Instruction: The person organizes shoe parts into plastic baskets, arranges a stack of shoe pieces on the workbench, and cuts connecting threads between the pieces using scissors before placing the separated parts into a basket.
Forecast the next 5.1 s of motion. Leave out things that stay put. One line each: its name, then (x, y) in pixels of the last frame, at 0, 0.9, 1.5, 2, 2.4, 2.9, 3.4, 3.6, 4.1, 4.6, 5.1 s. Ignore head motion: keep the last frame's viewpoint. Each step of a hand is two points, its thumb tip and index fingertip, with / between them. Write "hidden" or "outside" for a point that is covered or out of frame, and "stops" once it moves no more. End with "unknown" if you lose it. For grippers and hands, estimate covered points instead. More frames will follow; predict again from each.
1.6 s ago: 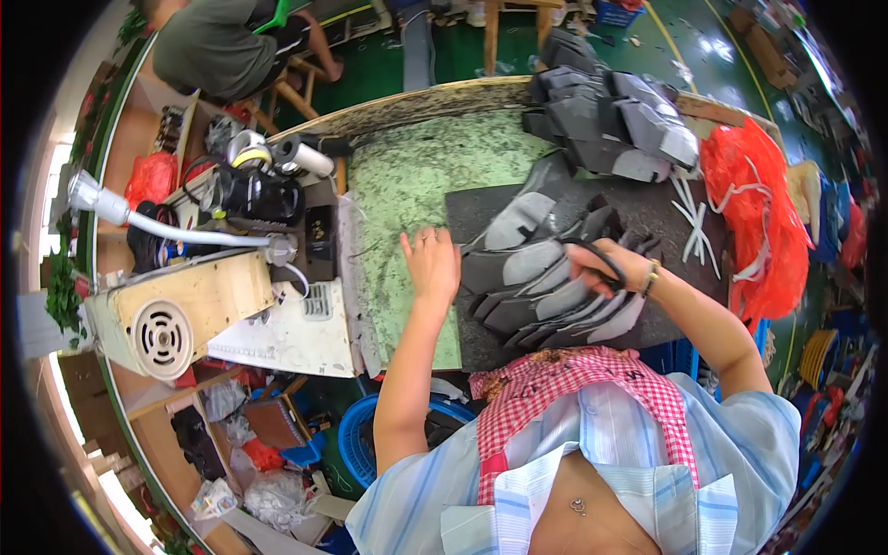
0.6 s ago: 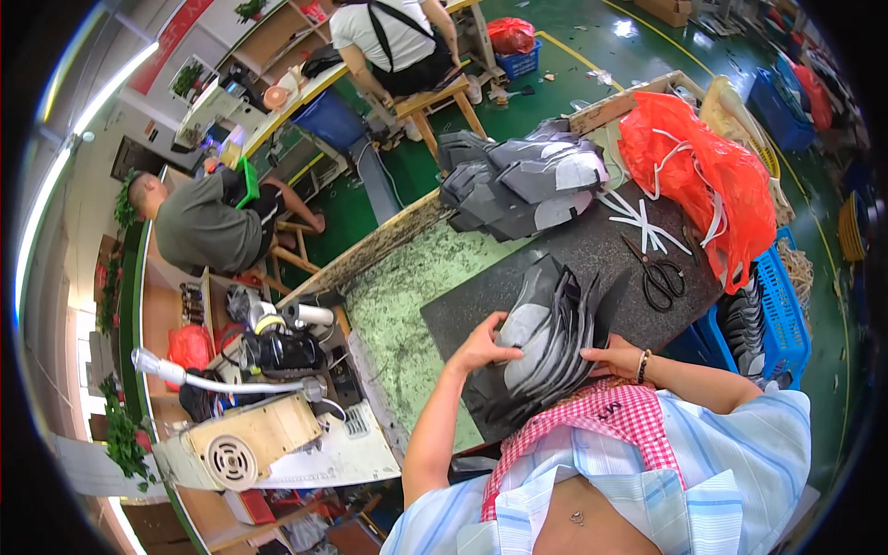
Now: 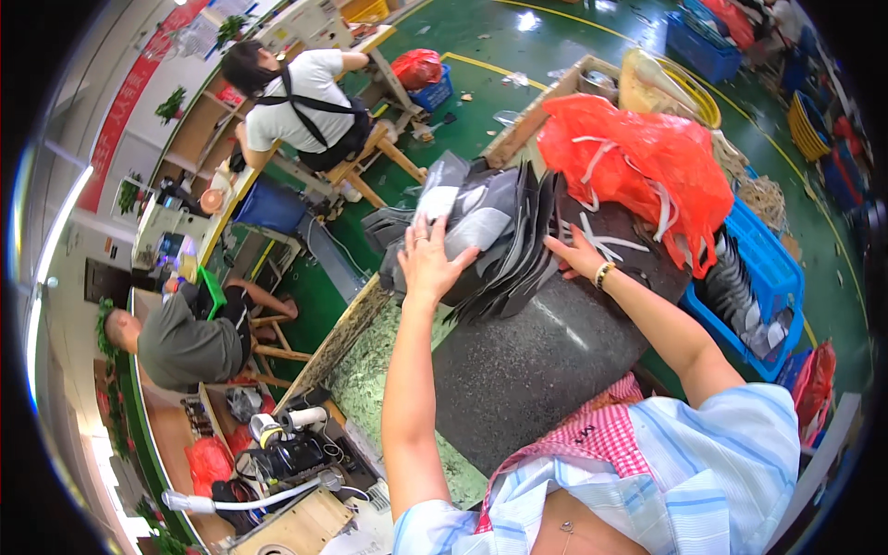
large stack of gray shoe pieces: (738, 298) (738, 298) (719, 297) (721, 296) (756, 289) (714, 265) (462, 377) (450, 370) stops
thin white tape strip: hidden hidden hidden hidden hidden hidden hidden hidden (329, 415) (360, 468) (489, 480)
left hand: (466, 251)/(432, 214) (706, 298)/(706, 271) (700, 254)/(683, 231) (701, 270)/(688, 238) (750, 283)/(742, 247) (718, 331)/(688, 261) (353, 395)/(335, 375) (338, 422)/(328, 414) (344, 429)/(338, 432) (410, 485)/(388, 476) (477, 490)/(454, 479)
right hand: (542, 242)/(563, 227) (771, 345)/(763, 354) (746, 347)/(739, 337) (748, 343)/(742, 333) (783, 353)/(777, 341) (811, 305)/(802, 291) (587, 375)/(579, 368) (621, 392)/(613, 385) (589, 407)/(583, 402) (489, 460)/(473, 448) (505, 478)/(506, 475)

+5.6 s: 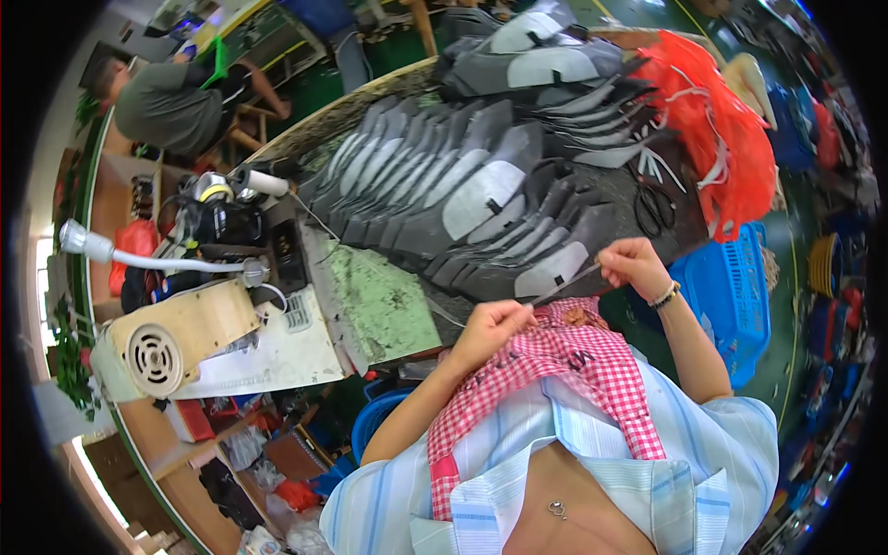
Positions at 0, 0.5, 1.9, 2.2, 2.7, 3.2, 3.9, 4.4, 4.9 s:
black scissors: (649, 203) (649, 203) (550, 280) (575, 250) (559, 225) (505, 281) (544, 203) (575, 278) (566, 248)
thin white tape strip: (562, 286) (540, 255) (480, 270) (553, 282) (512, 267) (468, 334) (537, 249) (489, 266) (549, 281)
left hand: (529, 311)/(533, 323) (521, 272)/(518, 291) (476, 280)/(472, 282) (540, 285)/(536, 288) (489, 285)/(486, 286) (444, 353)/(436, 355) (518, 266)/(510, 283) (489, 274)/(473, 284) (543, 290)/(541, 294)
right hand: (604, 255)/(600, 264) (571, 226)/(577, 225) (536, 276)/(560, 314) (564, 295)/(569, 280) (540, 260)/(551, 240) (505, 312)/(515, 291) (566, 223)/(564, 205) (569, 272)/(579, 318) (559, 300)/(567, 284)

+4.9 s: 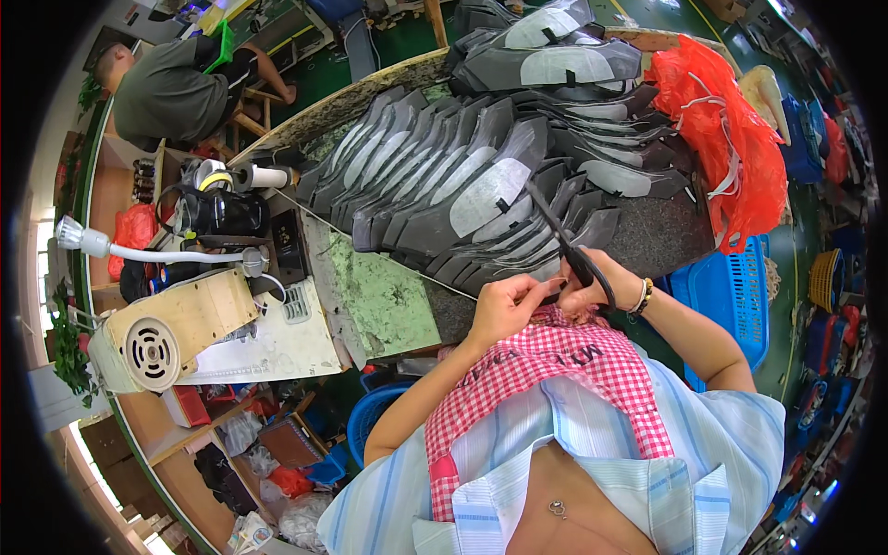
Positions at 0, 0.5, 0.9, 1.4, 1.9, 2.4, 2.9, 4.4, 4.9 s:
black scissors: (572, 253) (559, 237) (573, 214) (570, 203) (542, 191) (554, 275) (530, 273) (532, 259) (533, 259)
thin white tape strip: (552, 284) (542, 292) (547, 256) (539, 259) (529, 241) (482, 257) (462, 275) (302, 219) (302, 219)
left hand: (546, 293)/(543, 297) (551, 301)/(557, 311) (531, 267)/(534, 279) (517, 282)/(512, 295) (505, 256)/(497, 271) (474, 265)/(462, 272) (459, 283)/(453, 289) (260, 223)/(249, 245) (260, 227)/(255, 243)
right hand: (562, 305)/(571, 288) (550, 289)/(556, 257) (558, 240)/(568, 221) (564, 224)/(576, 210) (560, 211)/(558, 192) (555, 262)/(570, 309) (532, 268)/(553, 294) stops

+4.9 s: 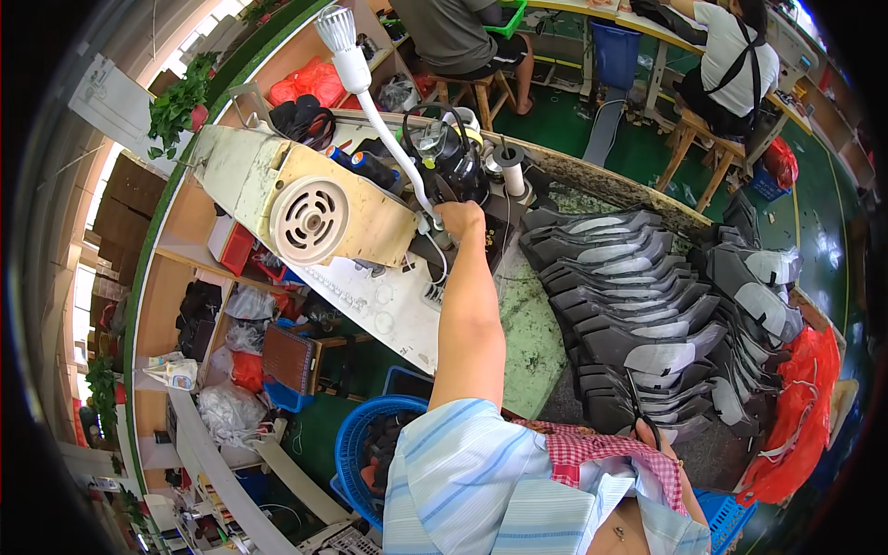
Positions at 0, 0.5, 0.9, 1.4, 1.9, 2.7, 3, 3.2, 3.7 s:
black scissors: (640, 413) (643, 424) (644, 437) (640, 421) (640, 425) (791, 466) (775, 497) (746, 471) (700, 410)
thin white tape strip: (505, 236) (505, 236) (502, 244) (499, 253) (510, 278) (674, 475) (713, 487) (642, 459) (651, 414)
left hand: (467, 203)/(449, 209) (456, 210)/(443, 213) (452, 207)/(435, 213) (511, 291)/(496, 283) (517, 320)/(511, 334) (675, 439)/(696, 395) (688, 485)/(693, 471) (577, 432)/(562, 438) (630, 413)/(626, 419)
right hand: (638, 423)/(632, 444) (642, 431)/(636, 450) (641, 445)/(634, 462) (631, 429)/(633, 444) (625, 433)/(629, 444) (763, 469)/(768, 470) (741, 512)/(752, 505) (716, 483)/(722, 480) (680, 423)/(688, 419)

